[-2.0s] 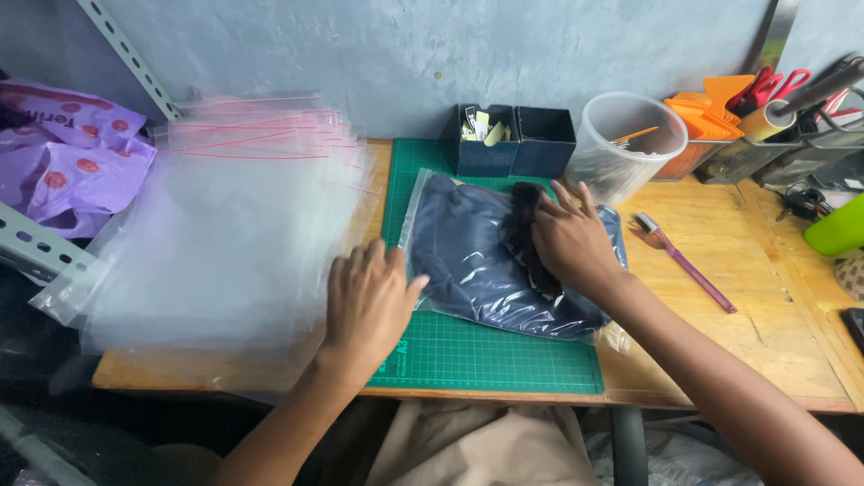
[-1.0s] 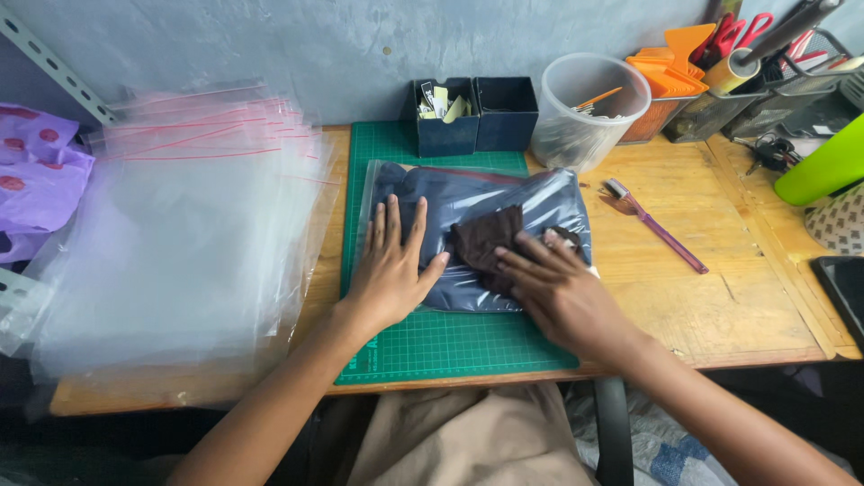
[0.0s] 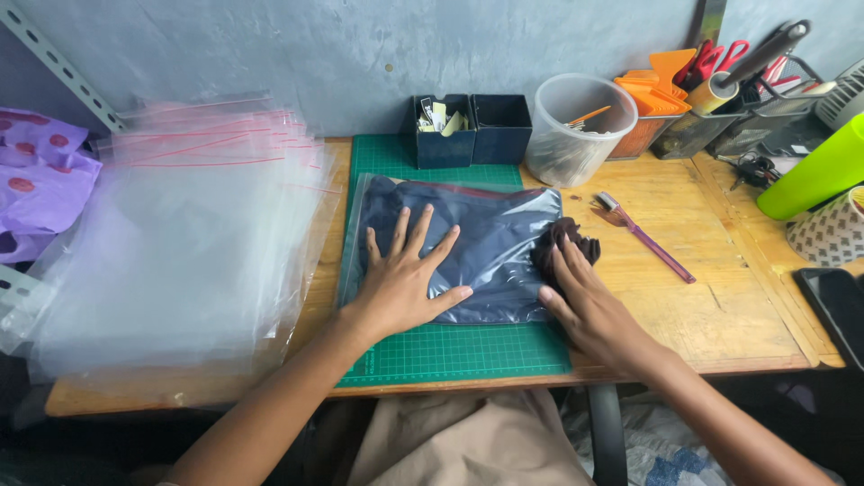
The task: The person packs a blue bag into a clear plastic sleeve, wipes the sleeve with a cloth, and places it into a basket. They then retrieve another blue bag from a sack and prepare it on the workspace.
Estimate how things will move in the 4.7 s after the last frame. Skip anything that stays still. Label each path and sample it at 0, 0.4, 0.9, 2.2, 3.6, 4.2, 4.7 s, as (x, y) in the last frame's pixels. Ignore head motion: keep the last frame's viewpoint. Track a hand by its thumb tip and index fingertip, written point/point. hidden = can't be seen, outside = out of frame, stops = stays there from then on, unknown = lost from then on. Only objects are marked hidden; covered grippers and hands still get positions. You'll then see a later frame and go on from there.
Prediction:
navy bag in clear plastic sleeve: (456, 251) (462, 252) (455, 248) (441, 197) (433, 214) outside outside
dark brown cloth: (564, 248) (579, 223) (596, 221) (613, 231) stops
left hand: (469, 294)/(455, 232) (466, 295)/(448, 237) (548, 284)/(558, 262) (353, 205)/(336, 200) (321, 215)/(326, 231) outside outside
right hand: (537, 294)/(552, 251) (564, 220)/(558, 200) (616, 207)/(601, 188) (525, 198)/(527, 185) (544, 180)/(548, 200) (198, 250)/(206, 236) outside

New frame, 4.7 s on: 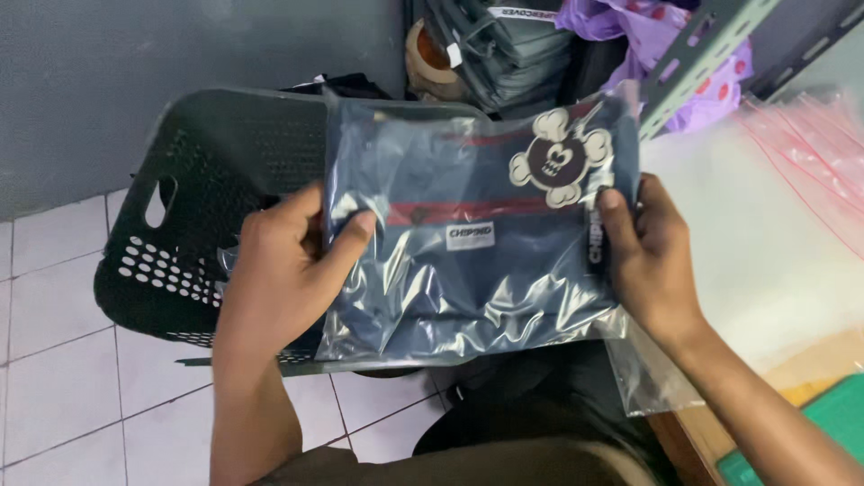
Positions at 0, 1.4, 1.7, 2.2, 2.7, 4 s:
navy bag in clear plastic sleeve: (475, 227) (386, 285) (440, 294) (440, 294) hidden hidden
left hand: (372, 219)/(325, 256) (362, 240)/(343, 213) (641, 279)/(648, 256) outside outside outside
right hand: (606, 193)/(611, 209) (463, 294)/(458, 247) (705, 306)/(705, 256) outside outside outside

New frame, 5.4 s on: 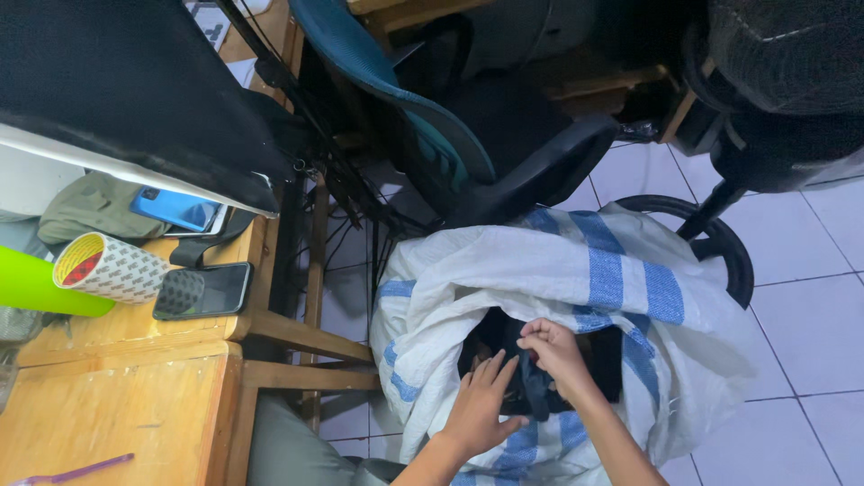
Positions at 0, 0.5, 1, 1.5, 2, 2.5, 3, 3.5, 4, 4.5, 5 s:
navy bag with red zipper and tan strap: (531, 378) (516, 362) (384, 425) outside outside outside outside outside outside outside outside
purple toothbrush: (78, 471) (78, 471) (78, 471) (78, 471) (78, 471) (78, 471) (78, 471) (82, 459) (85, 448) outside outside
left hand: (526, 422)/(516, 359) (528, 428)/(492, 348) (376, 392)/(367, 376) outside outside outside outside outside outside outside outside
right hand: (521, 341)/(524, 339) (523, 290)/(529, 284) (502, 298)/(493, 275) (297, 474)/(270, 424) outside outside outside outside (61, 466)/(64, 443) outside outside

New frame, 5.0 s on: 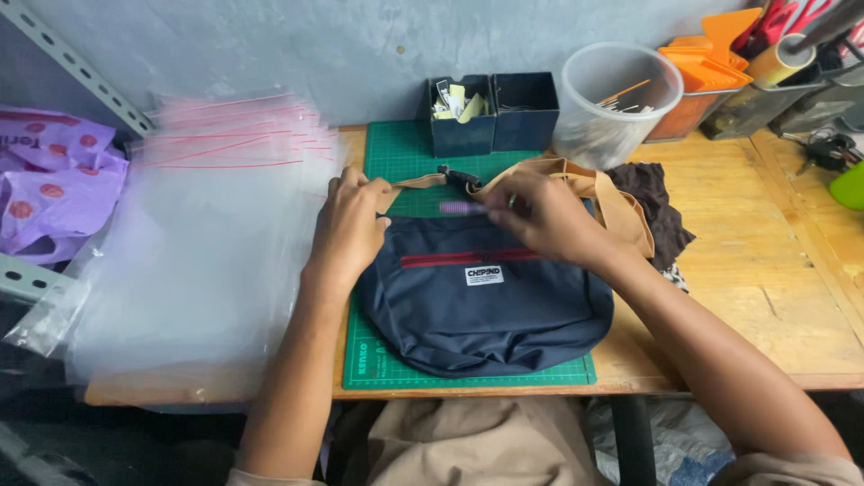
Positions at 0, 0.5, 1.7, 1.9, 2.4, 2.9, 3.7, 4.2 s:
navy bag with red zipper and tan strap: (483, 290) (499, 285) stops
purple toothbrush: (491, 209) (478, 225) (493, 212) (462, 221) (472, 232) (530, 224) (532, 230) (534, 234)
left hand: (386, 222)/(385, 193) (390, 207)/(380, 192) (375, 201)/(373, 190) (393, 230)/(385, 193) (403, 248)/(398, 225) (402, 251)/(396, 226) (398, 257)/(392, 234) (399, 261)/(393, 232)
right hand: (488, 215)/(496, 206) (480, 226)/(482, 218) (504, 209)/(504, 206) (474, 217)/(474, 212) (472, 238)/(477, 229) (543, 230)/(536, 229) (635, 213)/(643, 202) (548, 231)/(548, 225)

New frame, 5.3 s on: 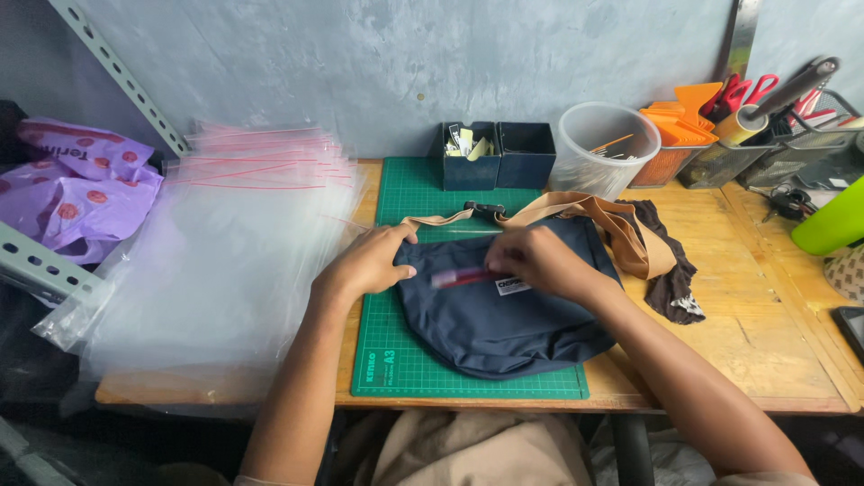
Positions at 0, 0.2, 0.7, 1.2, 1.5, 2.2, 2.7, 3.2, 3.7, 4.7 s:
navy bag with red zipper and tan strap: (506, 297) (506, 297) (505, 297) (500, 294) (503, 293) (509, 287) (510, 292) (490, 296) (479, 294) (486, 296)
purple toothbrush: (483, 274) (470, 257) (466, 254) (483, 227) (492, 241) (480, 207) (493, 204) (516, 218) (562, 239) (505, 243)
left hand: (409, 273)/(411, 246) (406, 265)/(415, 236) (398, 261)/(416, 237) (397, 258)/(417, 228) (401, 256)/(407, 215) (422, 231)/(439, 163) (417, 239)/(438, 169) (389, 246)/(419, 190) (376, 251)/(402, 222) (395, 243)/(405, 222)
right hand: (488, 267)/(489, 264) (478, 259)/(478, 253) (479, 253)/(476, 252) (488, 237)/(499, 231) (506, 236)/(512, 235) (497, 204)/(494, 205) (512, 200)/(513, 206) (533, 212)/(539, 214) (588, 233)/(589, 226) (516, 236)/(521, 233)

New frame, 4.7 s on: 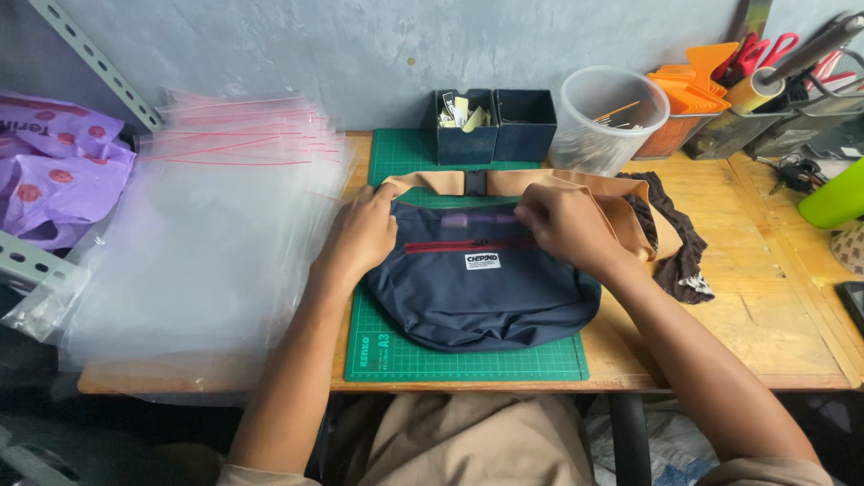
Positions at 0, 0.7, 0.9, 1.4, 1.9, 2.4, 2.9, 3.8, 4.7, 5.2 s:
navy bag with red zipper and tan strap: (482, 274) (495, 237) (488, 216) (499, 270) (500, 265) (503, 272) (495, 266) (484, 259) (483, 256) (477, 247)
purple toothbrush: (502, 219) (505, 219) (506, 219) (505, 213) (494, 205) (466, 223) (464, 243) (490, 227) (493, 272) (506, 217)
left hand: (387, 220)/(397, 197) (407, 196)/(415, 179) (406, 185)/(414, 166) (405, 199)/(410, 193) (404, 207)/(405, 187) (401, 206)/(408, 196) (397, 203)/(398, 181) (412, 227)/(424, 214) (430, 230)/(421, 207) (420, 219)/(418, 199)
right hand: (513, 211)/(519, 207) (524, 211)/(527, 220) (524, 210)/(524, 217) (515, 213)/(522, 209) (506, 207)/(504, 204) (483, 220)/(480, 217) (482, 236)/(483, 236) (510, 226)/(510, 225) (508, 266)/(507, 261) (528, 219)/(528, 221)

